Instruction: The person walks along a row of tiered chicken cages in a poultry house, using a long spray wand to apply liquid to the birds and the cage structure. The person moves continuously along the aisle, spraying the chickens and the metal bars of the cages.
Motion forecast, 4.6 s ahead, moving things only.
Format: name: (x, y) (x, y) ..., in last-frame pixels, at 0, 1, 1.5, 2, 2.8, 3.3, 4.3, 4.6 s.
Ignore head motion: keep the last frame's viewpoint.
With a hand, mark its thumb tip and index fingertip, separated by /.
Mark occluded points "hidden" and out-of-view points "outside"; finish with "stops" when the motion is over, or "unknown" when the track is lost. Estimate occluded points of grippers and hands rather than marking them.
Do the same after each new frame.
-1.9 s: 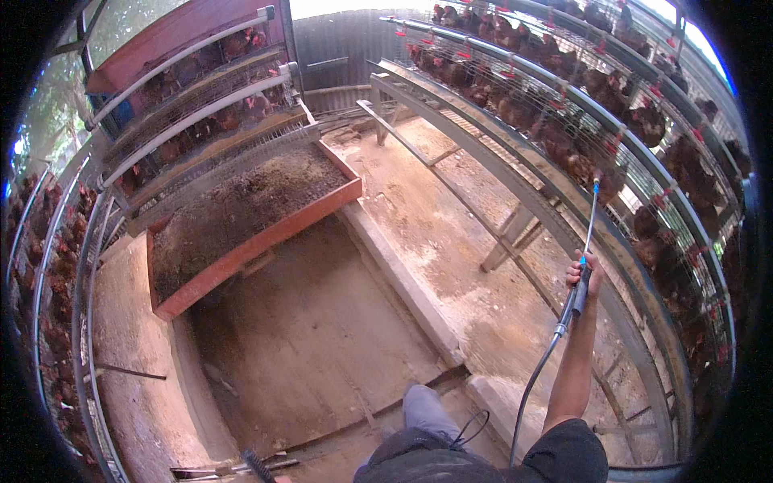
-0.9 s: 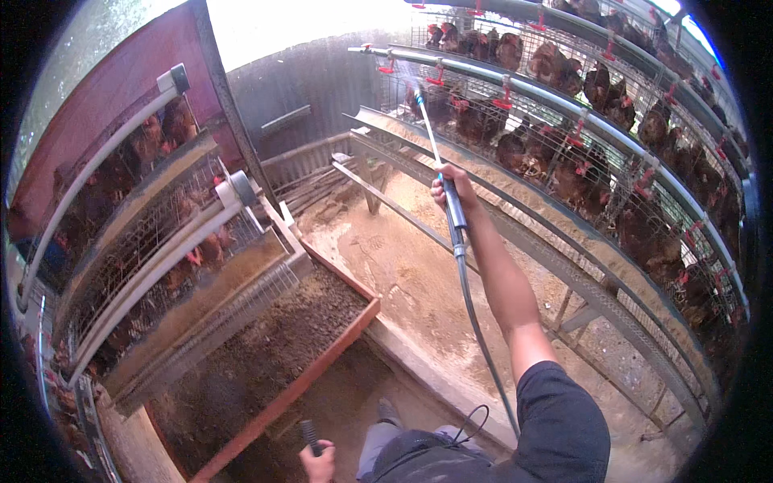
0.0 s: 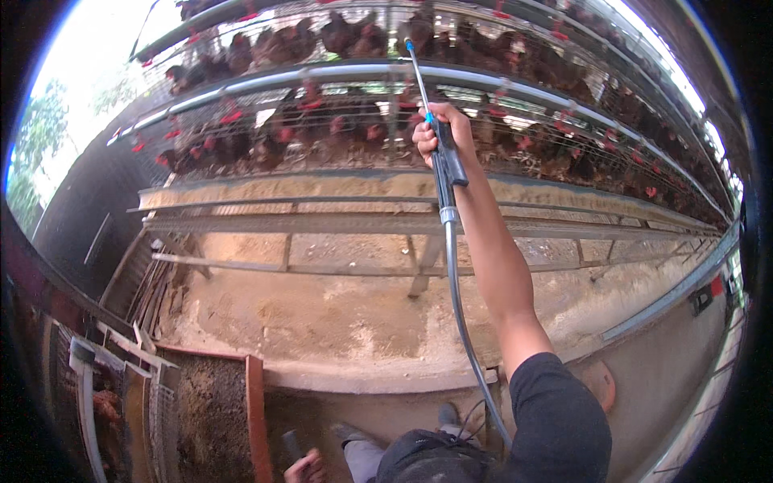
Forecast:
metal spray wand with black grip and blue nozzle: (430, 117) (675, 180) (656, 92) outside (128, 109) (126, 418) hidden hidden
black sprayer pump lever with ribbed grip: (298, 456) (396, 383) (415, 390) (368, 450) outside outside outside outside
left hand: (327, 450)/(330, 450) (426, 388)/(432, 390) (430, 403)/(425, 403) (389, 435)/(382, 439) outside outside outside outside
right hand: (432, 102)/(429, 113) (677, 171)/(674, 177) (657, 85)/(654, 92) outside (116, 109)/(129, 114) (132, 423)/(124, 415) unknown

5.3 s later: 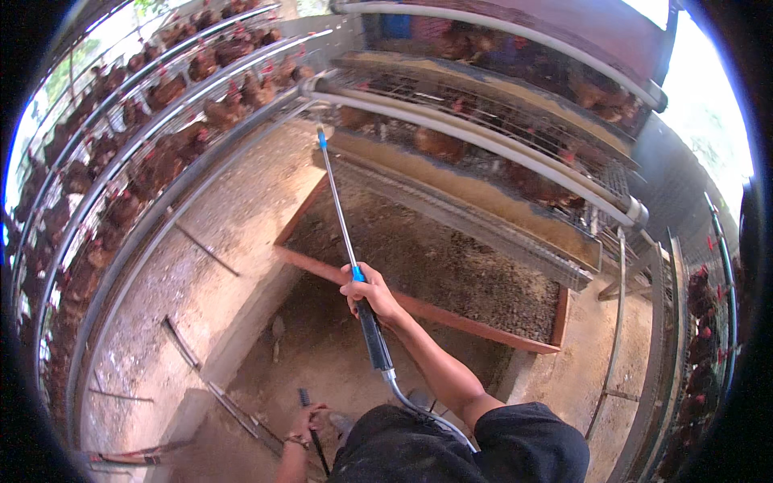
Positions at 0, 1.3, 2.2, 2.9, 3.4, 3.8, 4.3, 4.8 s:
metal spray wand with black grip and blue nozzle: (358, 274) (504, 326) (367, 242) (289, 109) (273, 102) (223, 169) (156, 234) (109, 293)
black sprayer pump lever with ribbed grip: (309, 415) (350, 380) (287, 382) (275, 350) (181, 297) (274, 338) (218, 391) (209, 420)
left hand: (312, 405)/(321, 409) (362, 381)/(362, 382) (299, 370)/(295, 372) (277, 340)/(278, 347) (187, 292)/(195, 286) (269, 330)/(265, 337) (211, 384)/(219, 376) (209, 404)/(214, 405)
right hand: (346, 288)/(348, 272) (491, 324)/(500, 315) (359, 249)/(358, 234) (282, 107)/(286, 111) (270, 99)/(275, 103) (224, 167)/(225, 165) (155, 234)/(154, 231) (105, 296)/(106, 297)

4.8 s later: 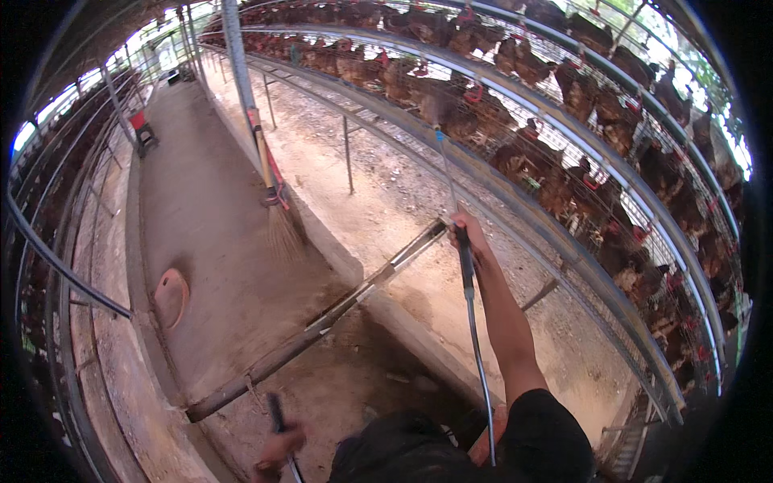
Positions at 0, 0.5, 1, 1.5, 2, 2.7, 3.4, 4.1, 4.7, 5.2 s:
metal spray wand with black grip and blue nozzle: (459, 221) (492, 127) (627, 195) (702, 302) (714, 362) (733, 238) (557, 49) (339, 23) (275, 104) (267, 112)
black sprayer pump lever with ribbed grip: (281, 429) (338, 409) (402, 401) (465, 406) (447, 404) (419, 399) (319, 369) (248, 326) (158, 243) (156, 212)
left hand: (301, 437)/(303, 435) (347, 409)/(347, 408) (421, 399)/(409, 400) (475, 409)/(465, 404) (484, 378)/(483, 387) (432, 402)/(424, 398) (329, 360)/(318, 368) (255, 317)/(248, 330) (159, 236)/(164, 240) (157, 207)/(160, 207)
right hand: (453, 213)/(452, 212) (490, 126)/(490, 133) (625, 187)/(624, 197) (708, 297)/(703, 306) unknown

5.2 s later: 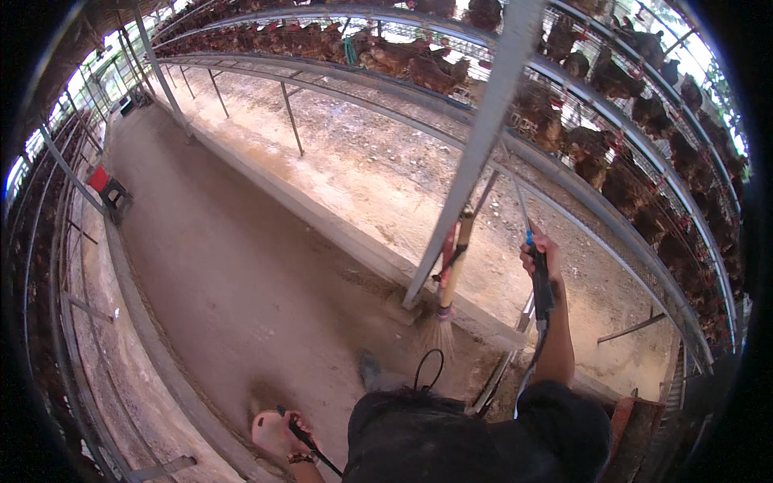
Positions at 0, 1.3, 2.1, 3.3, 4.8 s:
metal spray wand with black grip and blue nozzle: (530, 238) (302, 159) (278, 83) (201, 65) (192, 33)
black sprayer pump lever with ribbed grip: (296, 427) (160, 242) (120, 190) (142, 129) (160, 138)
left hand: (284, 413)/(296, 415) (169, 236)/(169, 245) (134, 183)/(137, 187) (147, 125)/(146, 129) (161, 137)/(161, 138)
right hand: (536, 236)/(530, 220) (297, 151)/(313, 151) (276, 77)/(281, 80) (199, 65)/(203, 65) (191, 31)/(193, 34)

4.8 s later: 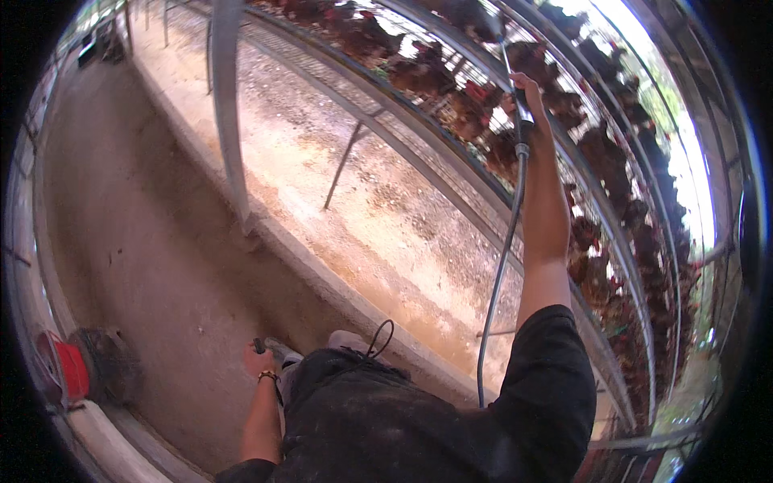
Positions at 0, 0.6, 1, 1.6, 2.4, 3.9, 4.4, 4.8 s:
metal spray wand with black grip and blue nozzle: (513, 82) (619, 249) (637, 302) (647, 360) (652, 386) (675, 307) (664, 246) (630, 145)
black sprayer pump lever with ribbed grip: (260, 351) (387, 474) (411, 453) (465, 451) (513, 424) (480, 459) (456, 465) (398, 431)
left hand: (266, 352)/(257, 344) (386, 481)/(396, 475) (414, 451)/(410, 449) (468, 449)/(466, 448) (518, 423)/(514, 421) (488, 451)/(481, 453) (467, 460)/(455, 464) (406, 428)/(399, 434)
right hand: (513, 73)/(510, 89) (623, 236)/(620, 245) (639, 294)/(636, 301) (650, 356)/(646, 359) (654, 385)/(651, 389) (680, 307)/(676, 307) (669, 248)/(663, 246) (633, 142)/(625, 143)

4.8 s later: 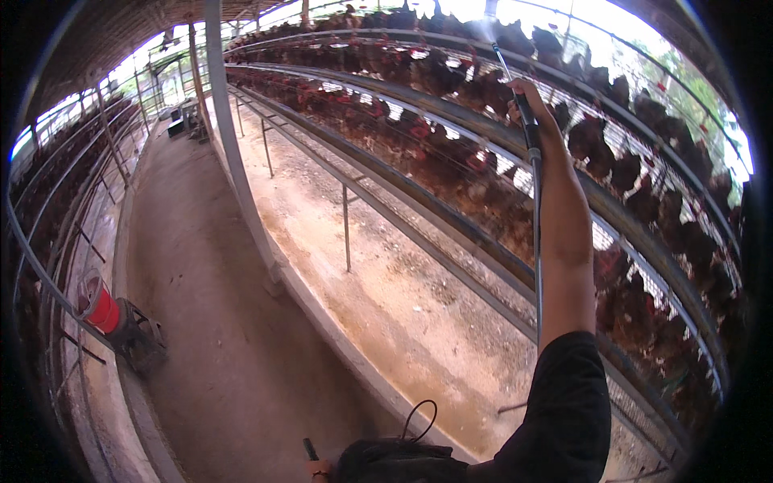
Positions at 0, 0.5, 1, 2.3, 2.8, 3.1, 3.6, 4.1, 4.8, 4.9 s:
metal spray wand with black grip and blue nozzle: (515, 88) (380, 58) (312, 92) (247, 199) (205, 187) (223, 136) (240, 122) (231, 109) (225, 98) (224, 98)
black sprayer pump lever with ribbed grip: (314, 459) (273, 386) (231, 338) (163, 219) (159, 171) (155, 155) (161, 151) (175, 149) (170, 134) (166, 129)
left hand: (324, 460)/(316, 464) (280, 392)/(275, 397) (235, 341)/(232, 346) (167, 218)/(165, 221) (158, 172)/(160, 173) (159, 156)/(160, 157) (165, 150)/(164, 151) (179, 147)/(182, 149) (172, 134)/(173, 133) (169, 129)/(169, 128)
right hand: (513, 81)/(509, 90) (376, 54)/(381, 63) (308, 92)/(311, 97) (249, 192)/(253, 197) (206, 183)/(208, 188) (219, 135)/(230, 133) (239, 117)/(249, 117) (228, 108)/(236, 108) (222, 99)/(228, 96) (222, 98)/(228, 96)

